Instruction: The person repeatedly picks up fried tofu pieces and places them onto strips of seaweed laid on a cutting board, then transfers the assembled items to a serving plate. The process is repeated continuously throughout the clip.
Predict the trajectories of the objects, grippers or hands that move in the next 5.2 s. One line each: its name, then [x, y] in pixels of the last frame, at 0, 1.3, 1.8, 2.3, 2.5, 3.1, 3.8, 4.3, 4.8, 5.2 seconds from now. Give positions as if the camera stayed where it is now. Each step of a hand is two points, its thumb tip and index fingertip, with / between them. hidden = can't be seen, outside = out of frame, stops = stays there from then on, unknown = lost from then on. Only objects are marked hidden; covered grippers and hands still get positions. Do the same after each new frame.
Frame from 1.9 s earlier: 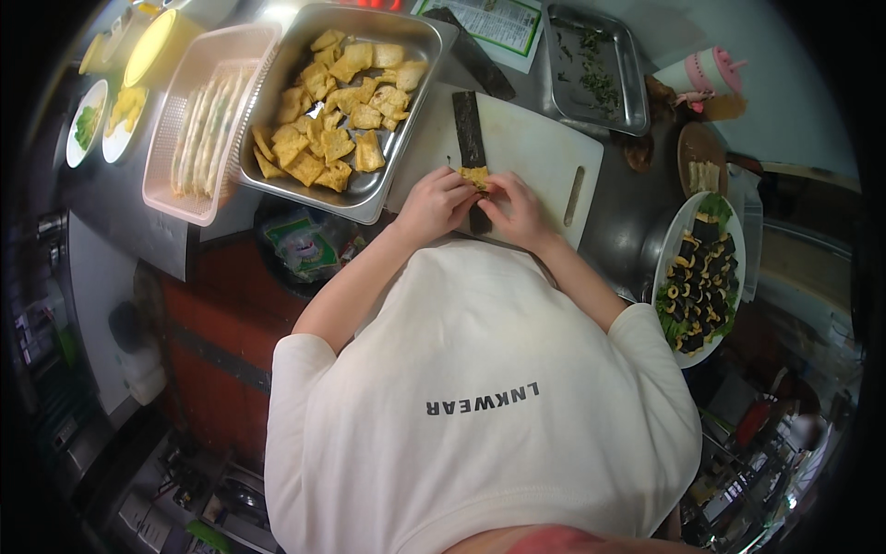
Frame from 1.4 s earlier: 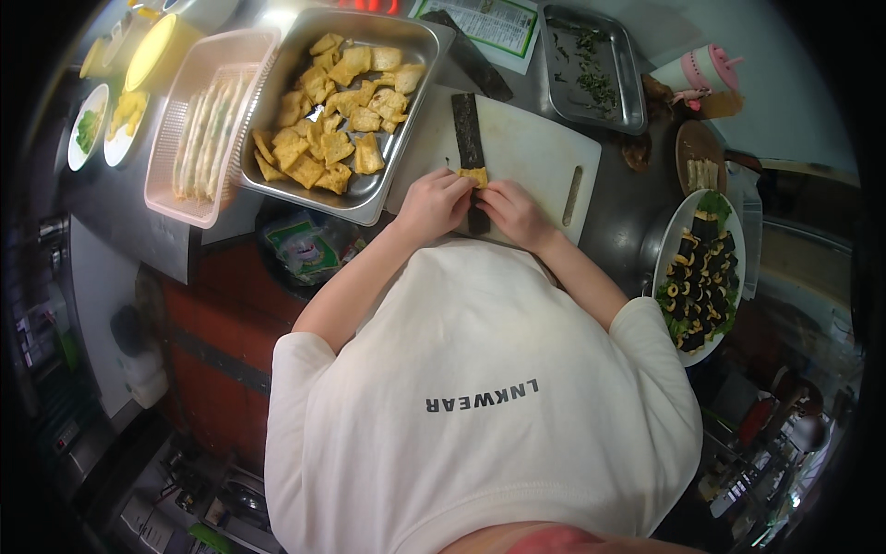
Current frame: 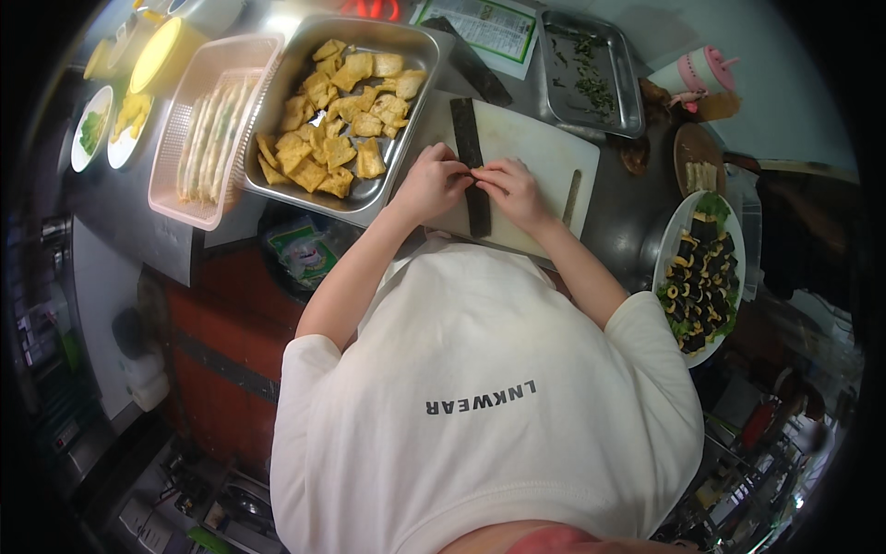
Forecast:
seaweed strip: [467, 138] [466, 121] [469, 115] [476, 111] [480, 112] [474, 106] [493, 156] [690, 331] [704, 311] hidden
seaweed strip: [479, 213] [479, 213] [479, 213] [479, 213] [479, 213] [479, 213] [479, 213] [491, 165] [492, 148] [477, 152]
left hand: [466, 182]/[466, 169] [461, 159]/[468, 144] [457, 144]/[461, 134] [455, 129]/[464, 121] [463, 125]/[475, 116] [453, 89]/[456, 77] [483, 154]/[487, 149] [457, 163]/[456, 149] [449, 190]/[463, 180] [476, 191]/[480, 169]
right hand: [479, 186]/[476, 174] [481, 157]/[474, 143] [479, 146]/[476, 132] [476, 139]/[476, 125] [480, 128]/[482, 115] [478, 120]/[479, 106] [496, 168]/[495, 156] [685, 331]/[690, 323] [693, 305]/[703, 302] [525, 132]/[526, 124]

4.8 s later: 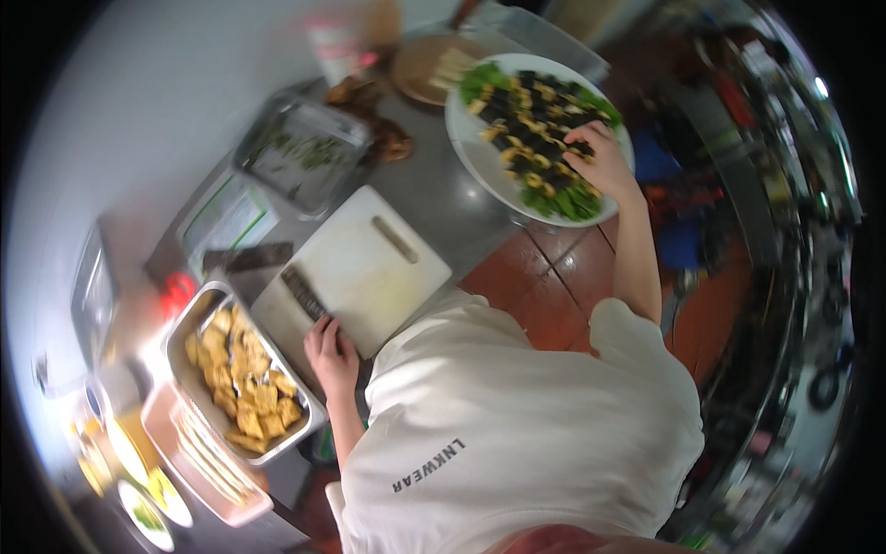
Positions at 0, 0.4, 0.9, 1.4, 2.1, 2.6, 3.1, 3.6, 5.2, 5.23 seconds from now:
fried tofu piece: [244, 315] [244, 315] [229, 310] [294, 284] [346, 315] stops
seaweed strip: [310, 303] [314, 311] [310, 316] [327, 325] [299, 313] [297, 311] [297, 311] [297, 313] [307, 311] [309, 310]
green herb sprig: hidden hidden hidden hidden hidden hidden hidden [338, 137] [348, 315] [349, 315]
left hand: [339, 336]/[336, 321] [350, 316]/[333, 303] [359, 319]/[336, 309] [365, 322]/[313, 309] [370, 323]/[311, 316] [363, 322]/[322, 316] [360, 322]/[323, 317] [357, 323]/[323, 317] [349, 324]/[344, 318] [349, 324]/[344, 318]
right hand: [564, 156]/[566, 143] [312, 262]/[307, 257] [228, 306]/[219, 303] [302, 285]/[301, 275] [331, 159]/[326, 149] [326, 134]/[320, 130] [326, 132]/[326, 122] [333, 136]/[333, 127] [383, 314]/[370, 312] [389, 317]/[374, 316]

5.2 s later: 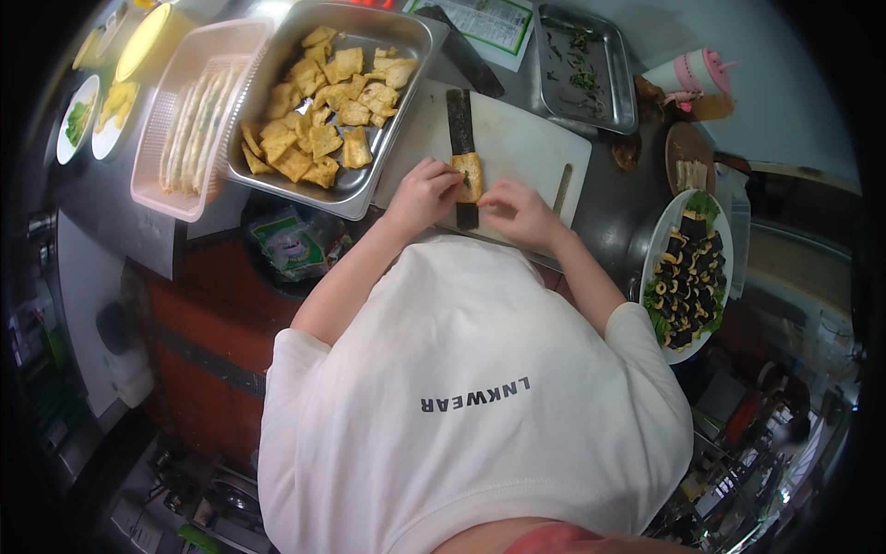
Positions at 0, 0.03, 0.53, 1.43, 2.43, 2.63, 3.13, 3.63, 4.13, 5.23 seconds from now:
fried tofu piece: [468, 177] [467, 178] [468, 176] [466, 170] [467, 161] [468, 160] [469, 156] hidden hidden hidden
seaweed strip: [462, 138] [463, 139] [463, 136] [463, 134] [463, 127] [461, 125] [463, 123] [464, 123] [463, 122] [465, 106]
left hand: [456, 185]/[462, 178] [456, 185]/[463, 178] [463, 222]/[461, 179] [463, 205]/[462, 182] [457, 183]/[461, 169] [458, 185]/[461, 166] [457, 169]/[459, 156] [458, 167]/[462, 153] [459, 163]/[468, 151] [454, 124]/[458, 117]
right hand: [486, 214]/[481, 200] [485, 221]/[480, 206] [477, 213]/[478, 208] [479, 189]/[480, 185] [477, 191]/[474, 177] [476, 184]/[473, 169] [476, 178]/[472, 165] [473, 164]/[470, 152] [476, 159]/[471, 148] [475, 133]/[470, 119]

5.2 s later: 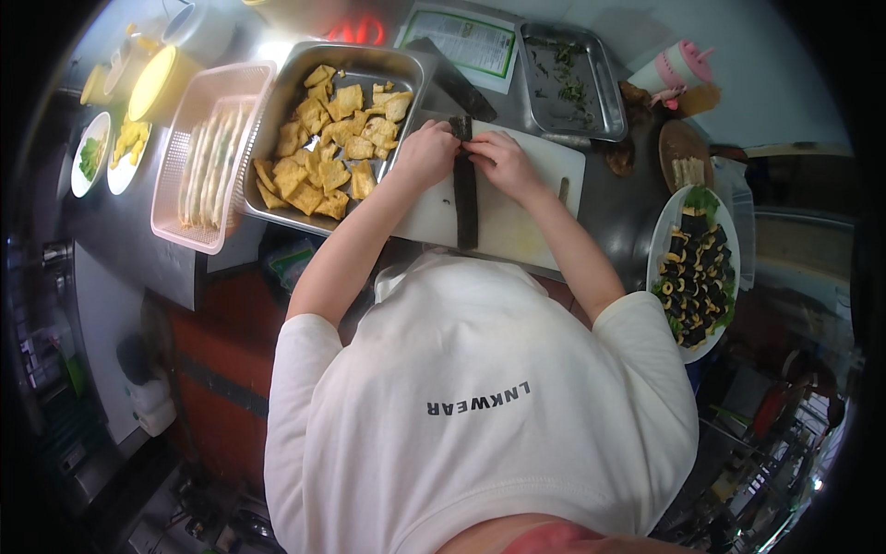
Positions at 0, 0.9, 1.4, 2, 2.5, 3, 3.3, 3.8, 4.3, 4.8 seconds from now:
seaweed strip: [461, 133] [463, 120] [477, 123] [624, 183] [670, 226] [673, 241] hidden hidden hidden hidden
fried tofu piece: [306, 198] [306, 198] [306, 198] [306, 198] [306, 198] [306, 198] [306, 198] [315, 192] [320, 172] [471, 203]
seaweed strip: [467, 205] [467, 205] [467, 205] [470, 187] [459, 174] [459, 178] [460, 173] [463, 153] [461, 145] [462, 164]
left hand: [453, 151]/[456, 144] [451, 142]/[462, 128] [457, 135]/[470, 115] [468, 180]/[478, 149] [457, 194]/[460, 174] [453, 200]/[457, 187] [463, 210]/[462, 189] [463, 210]/[455, 186] [454, 201]/[451, 180] [452, 220]/[449, 172]
right hand: [473, 157]/[467, 144] [471, 127]/[470, 112] [469, 134]/[473, 126] [636, 194]/[631, 185] [670, 231]/[678, 223] [665, 230]/[677, 229] [487, 147]/[488, 136] [312, 196]/[320, 164] [335, 167]/[336, 156] [480, 205]/[486, 200]

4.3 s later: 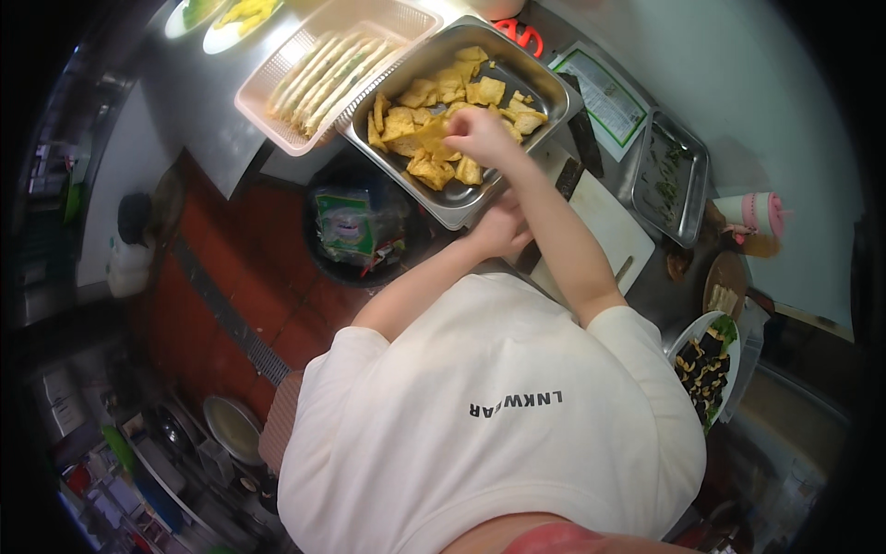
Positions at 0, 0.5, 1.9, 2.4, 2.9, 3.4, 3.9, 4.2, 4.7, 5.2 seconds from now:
fried tofu piece: [436, 140] [547, 237] stops
seaweed strip: [565, 184] [556, 200] stops
green herb sprig: hidden hidden [675, 179] [668, 175] [539, 225] [542, 233] hidden hidden hidden hidden
left hand: [533, 228]/[540, 209] [523, 243]/[544, 201] [533, 247]/[542, 221] [532, 243]/[540, 222] [539, 240]/[548, 214] [534, 237]/[537, 230] [532, 237]/[535, 224] [535, 238]/[544, 229] [531, 249]/[539, 233] [531, 267]/[541, 235]
right hand: [447, 143]/[451, 133] [550, 242]/[557, 240] [677, 179]/[679, 178] [671, 175]/[669, 174] [547, 238]/[543, 231] [557, 240]/[561, 219] [549, 240]/[554, 216] [546, 240]/[556, 213] [539, 276]/[542, 266] [545, 259]/[548, 258]

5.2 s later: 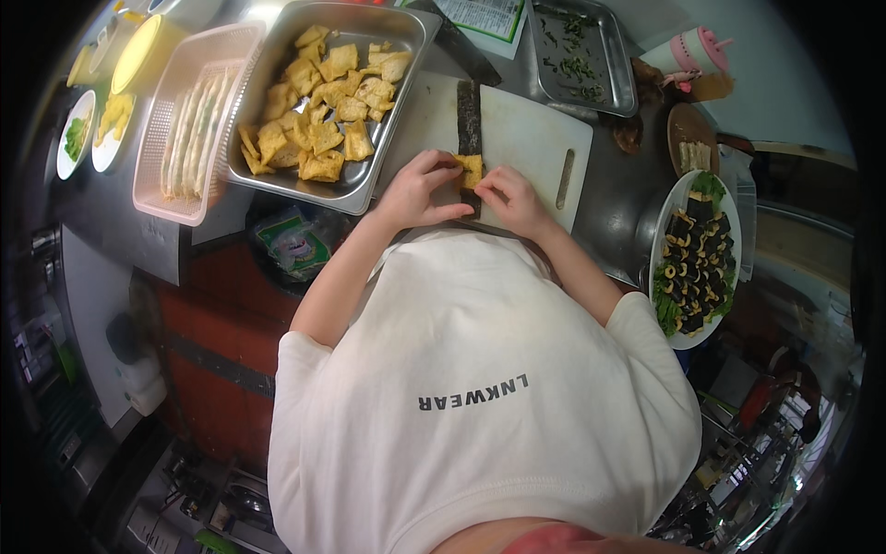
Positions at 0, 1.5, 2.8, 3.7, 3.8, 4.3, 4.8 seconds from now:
seaweed strip: [469, 127] [466, 118] [464, 117] [466, 106] [465, 105] [463, 98] [465, 93]
left hand: [466, 209]/[461, 171] [462, 174]/[461, 165] [459, 162]/[464, 145] [456, 128]/[458, 122] [454, 125]/[457, 118] [452, 119]/[458, 111] [451, 111]/[459, 102]
right hand: [479, 193]/[483, 190] [476, 178]/[473, 164] [476, 158]/[472, 143] [475, 144]/[469, 132] [476, 138]/[471, 127] [473, 125]/[468, 114] [473, 113]/[469, 99]

